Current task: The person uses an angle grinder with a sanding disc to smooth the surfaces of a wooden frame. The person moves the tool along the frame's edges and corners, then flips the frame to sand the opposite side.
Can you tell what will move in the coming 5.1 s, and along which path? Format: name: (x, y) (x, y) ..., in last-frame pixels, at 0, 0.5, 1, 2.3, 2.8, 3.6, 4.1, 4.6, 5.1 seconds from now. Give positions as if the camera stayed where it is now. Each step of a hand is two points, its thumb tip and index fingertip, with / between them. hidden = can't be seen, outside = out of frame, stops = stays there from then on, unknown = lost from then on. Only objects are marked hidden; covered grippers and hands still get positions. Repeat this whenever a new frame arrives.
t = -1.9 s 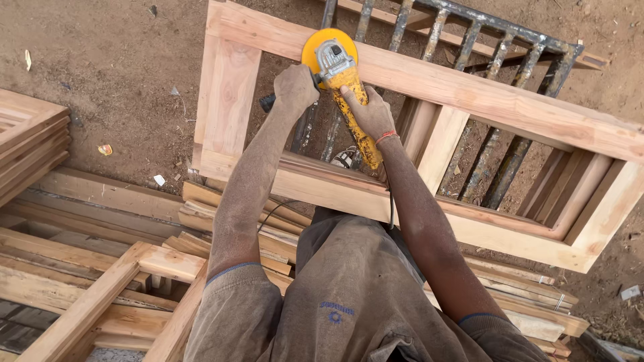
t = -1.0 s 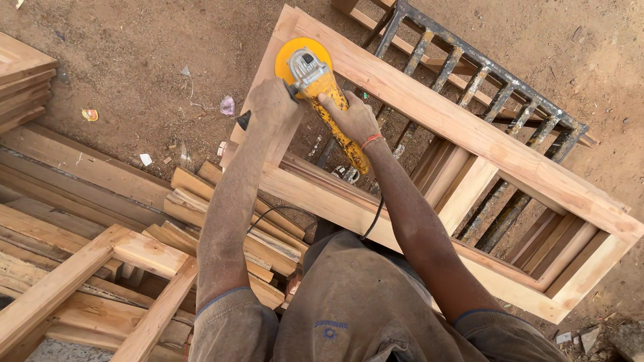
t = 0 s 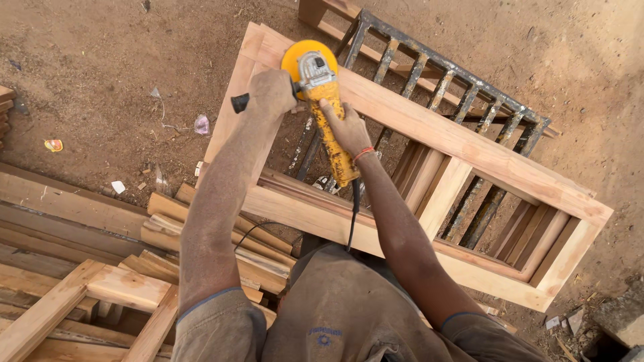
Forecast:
yellow angle grinder with sanding disc: (325, 103) (332, 102) (409, 149) (279, 97) (283, 126) (310, 119) (385, 150) (285, 138) (287, 227)
left hand: (294, 105)/(282, 95) (305, 93)/(291, 87) (376, 136)/(373, 131) (256, 105)/(238, 104) (257, 128)/(248, 121) (289, 121)/(270, 119) (352, 144)/(348, 141) (254, 151)/(246, 152) (265, 240)/(259, 243)
right hand: (326, 106)/(338, 109) (333, 102)/(343, 112) (415, 155)/(414, 157) (275, 104)/(301, 94) (283, 131)/(303, 124) (314, 125)/(332, 121) (392, 152)/(398, 155) (282, 144)/(308, 129) (287, 241)/(304, 216)

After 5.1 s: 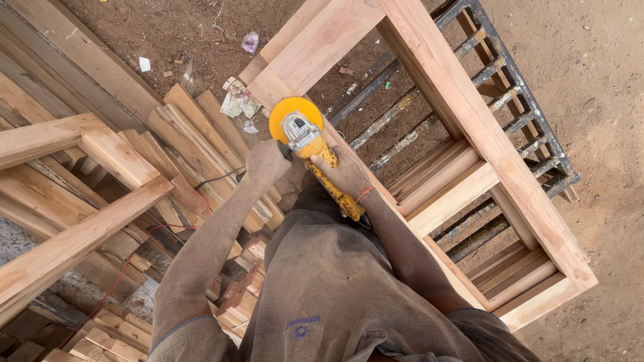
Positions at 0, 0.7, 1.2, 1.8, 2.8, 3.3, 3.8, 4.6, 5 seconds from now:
yellow angle grinder with sanding disc: (314, 150) (295, 115) (339, 79) (311, 140) (350, 200) (419, 286) (457, 243) (438, 252) (412, 273)
left hand: (287, 153)/(279, 154) (269, 119)/(261, 122) (301, 80)/(297, 76) (283, 143)/(277, 141) (327, 197)/(314, 196) (400, 270)/(394, 264) (435, 224)/(428, 216) (415, 233)/(410, 226) (394, 263)/(383, 256)
right hand: (312, 158)/(334, 147) (294, 125)/(312, 115) (333, 84)/(352, 91) (312, 149)/(327, 132) (350, 215)/(361, 212) (423, 298)/(424, 292) (466, 255)/(466, 251) (448, 266)/(441, 262) (418, 290)/(419, 281)

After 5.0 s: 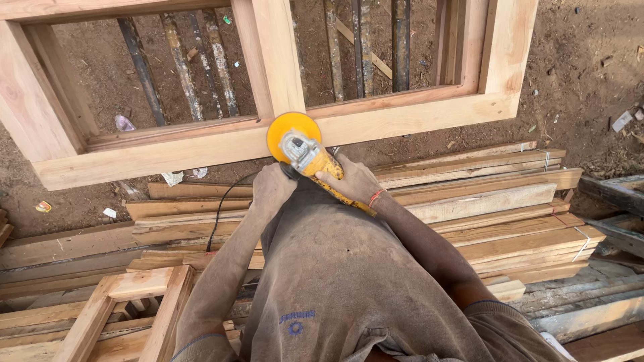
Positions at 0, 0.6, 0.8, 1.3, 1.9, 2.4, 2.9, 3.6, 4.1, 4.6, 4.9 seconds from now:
yellow angle grinder with sanding disc: (318, 163) (417, 158) (471, 153) (526, 86) (515, 77) (503, 134) (504, 112) (501, 117) (460, 148) (488, 143) (468, 149)
left hand: (297, 172)/(287, 176) (390, 152)/(378, 152) (444, 148)/(432, 144) (500, 84)/(480, 76) (488, 56)/(480, 50) (483, 112)/(478, 103) (485, 94)/(480, 87) (487, 89)/(483, 81) (440, 125)/(433, 118) (470, 123)/(461, 117) (458, 135)/(447, 126)
right hand: (318, 177)/(333, 161) (424, 164)/(429, 163) (481, 163)/(476, 163) (548, 91)/(532, 98) (544, 80)/(519, 95) (522, 139)/(501, 143) (522, 123)/(499, 132) (518, 124)/(495, 129) (480, 155)/(459, 158) (504, 153)/(480, 158) (482, 157)/(463, 160)

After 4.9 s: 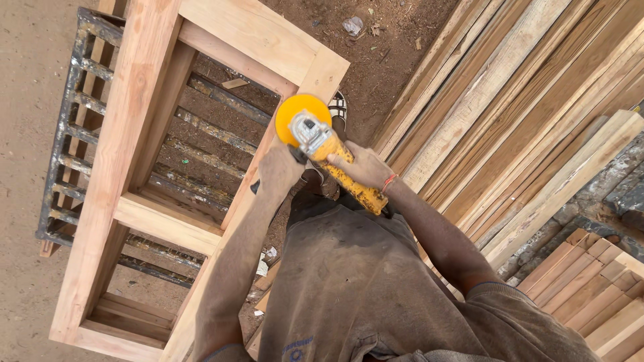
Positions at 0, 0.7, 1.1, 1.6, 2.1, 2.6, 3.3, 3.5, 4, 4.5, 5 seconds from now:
yellow angle grinder with sanding disc: (326, 149) (331, 100) (305, 81) (262, 49) (161, 126) (140, 144) (184, 48) (161, 112) (136, 185) (177, 28) (227, 11)
left hand: (303, 153)/(292, 152) (309, 111)/(297, 120) (278, 98)/(272, 104) (233, 71)/(231, 68) (162, 154)/(163, 158) (147, 161)/(152, 175) (184, 75)/(173, 75) (161, 142)/(160, 143) (142, 197)/(144, 206) (173, 60)/(170, 66) (203, 36)/(201, 34)
right hand: (331, 157)/(342, 150) (331, 102)/(349, 94) (306, 85)/(331, 85) (256, 53)/(278, 43) (146, 136)/(179, 116) (121, 161)/(150, 130) (165, 57)/(193, 52) (147, 123)/(178, 102) (118, 202)/(144, 171) (163, 32)/(199, 19) (204, 6)/outside

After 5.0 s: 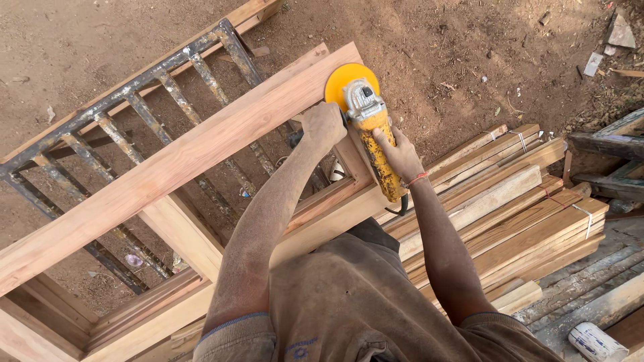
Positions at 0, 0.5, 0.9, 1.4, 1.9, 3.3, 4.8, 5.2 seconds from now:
yellow angle grinder with sanding disc: (372, 125) (353, 103) (367, 136) (363, 125) (373, 147) (398, 209) (295, 290) (383, 251)
left hand: (336, 122)/(333, 118) (323, 110)/(313, 106) (329, 129)/(324, 125) (324, 114)/(320, 106) (337, 129)/(334, 125) (372, 193)/(368, 187) (274, 301)/(271, 300) (357, 256)/(353, 253)
right hand: (375, 126)/(383, 122) (359, 111)/(375, 107) (371, 144)/(372, 148) (370, 134)/(371, 139) (380, 155)/(374, 159) (405, 221)/(401, 215) (298, 310)/(310, 271) (390, 264)/(388, 247)

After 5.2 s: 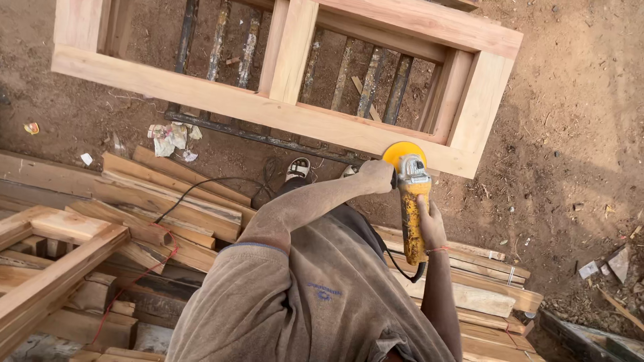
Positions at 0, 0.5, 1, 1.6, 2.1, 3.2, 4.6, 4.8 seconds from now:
yellow angle grinder with sanding disc: (414, 193) (308, 117) outside (311, 13) (388, 31) (392, 40) (203, 136) (204, 178)
left hand: (385, 186)/(381, 183) (277, 125)/(272, 122) (166, 5)/(154, 8) (285, 18)/(282, 17) (361, 33)/(357, 28) (364, 40)/(355, 36) (185, 155)/(178, 158) (190, 201)/(185, 206)
right hand: (421, 196)/(418, 196) (308, 125)/(323, 109) (179, 1)/outside (306, 17)/outside (384, 33)/(405, 15) (396, 45)/(417, 27) (279, 151)/(263, 123) (278, 175)/(258, 154)

